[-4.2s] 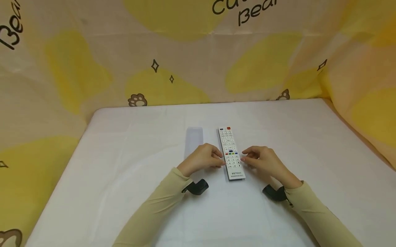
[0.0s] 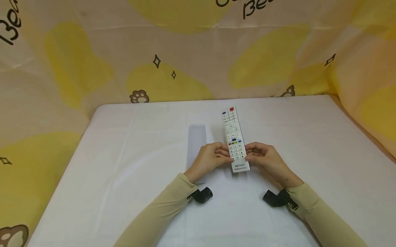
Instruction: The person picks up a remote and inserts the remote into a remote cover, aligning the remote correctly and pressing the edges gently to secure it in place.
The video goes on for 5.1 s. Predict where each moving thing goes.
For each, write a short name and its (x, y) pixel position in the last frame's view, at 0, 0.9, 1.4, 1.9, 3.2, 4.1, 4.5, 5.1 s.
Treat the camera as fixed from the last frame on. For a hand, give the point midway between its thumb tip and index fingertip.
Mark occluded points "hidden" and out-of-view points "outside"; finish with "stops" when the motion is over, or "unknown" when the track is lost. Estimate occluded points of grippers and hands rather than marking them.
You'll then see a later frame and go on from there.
left hand: (229, 157) (232, 158) (233, 157) (237, 158) (234, 159) (231, 156) (229, 160) (226, 158)
right hand: (241, 154) (241, 154) (239, 156) (238, 155) (238, 158) (238, 156) (238, 159) (236, 161)

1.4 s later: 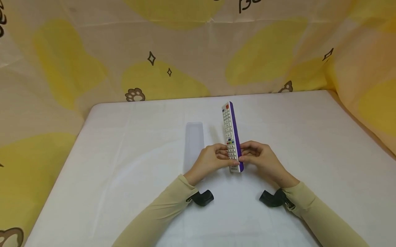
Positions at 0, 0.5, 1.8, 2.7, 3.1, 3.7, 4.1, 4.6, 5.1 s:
white and purple remote control: (233, 137) (232, 137) (235, 139) (232, 138) (230, 140) (228, 144) (228, 145) (228, 147) (227, 149)

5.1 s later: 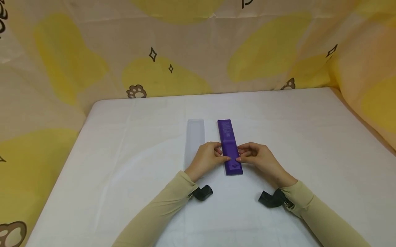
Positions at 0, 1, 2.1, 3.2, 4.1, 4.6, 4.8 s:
translucent silicone remote cover: (194, 143) (194, 143) (194, 143) (198, 153) (198, 154) (195, 154) (194, 154)
left hand: (224, 152) (225, 153) (183, 147) (192, 156) stops
right hand: (236, 154) (238, 151) (216, 150) (207, 155) (202, 156) (198, 161) (197, 161)

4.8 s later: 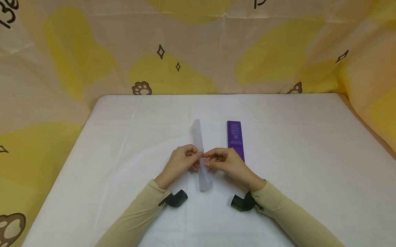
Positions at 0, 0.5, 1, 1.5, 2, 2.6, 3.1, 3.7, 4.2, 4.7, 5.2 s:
white and purple remote control: (236, 145) (236, 145) (236, 145) (236, 145) (236, 145) (235, 148) (237, 148) (236, 148) (232, 152) stops
right hand: (202, 161) (211, 153) (211, 154) (211, 155) (223, 151) (240, 155) (240, 156) (238, 155) (237, 159) (235, 163) (236, 164)

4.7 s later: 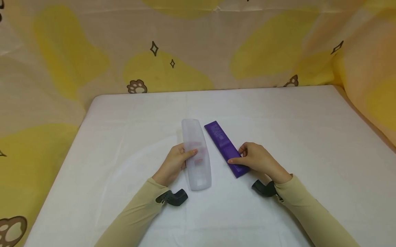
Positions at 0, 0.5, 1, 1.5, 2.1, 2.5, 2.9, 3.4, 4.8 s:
translucent silicone remote cover: (197, 154) (197, 154) (197, 154) (197, 154) (197, 153) (196, 152) (195, 151) (195, 150) (195, 123)
left hand: (196, 149) (196, 149) (196, 148) (196, 147) (195, 148) (195, 148) (191, 144) (192, 143) (191, 118)
right hand: (233, 159) (233, 160) (231, 158) (226, 159) (229, 160) (228, 158) (228, 150) stops

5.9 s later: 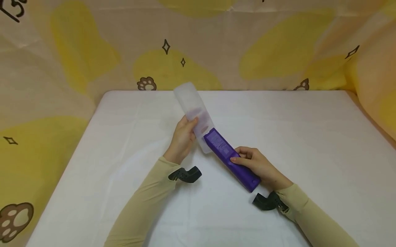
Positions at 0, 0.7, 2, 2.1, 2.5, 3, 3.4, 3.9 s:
translucent silicone remote cover: (196, 117) (202, 116) (202, 119) (201, 118) (200, 120) (200, 122) (205, 124) (206, 126)
left hand: (196, 114) (202, 116) (201, 118) (201, 119) (206, 119) (205, 118) (208, 118) (210, 120)

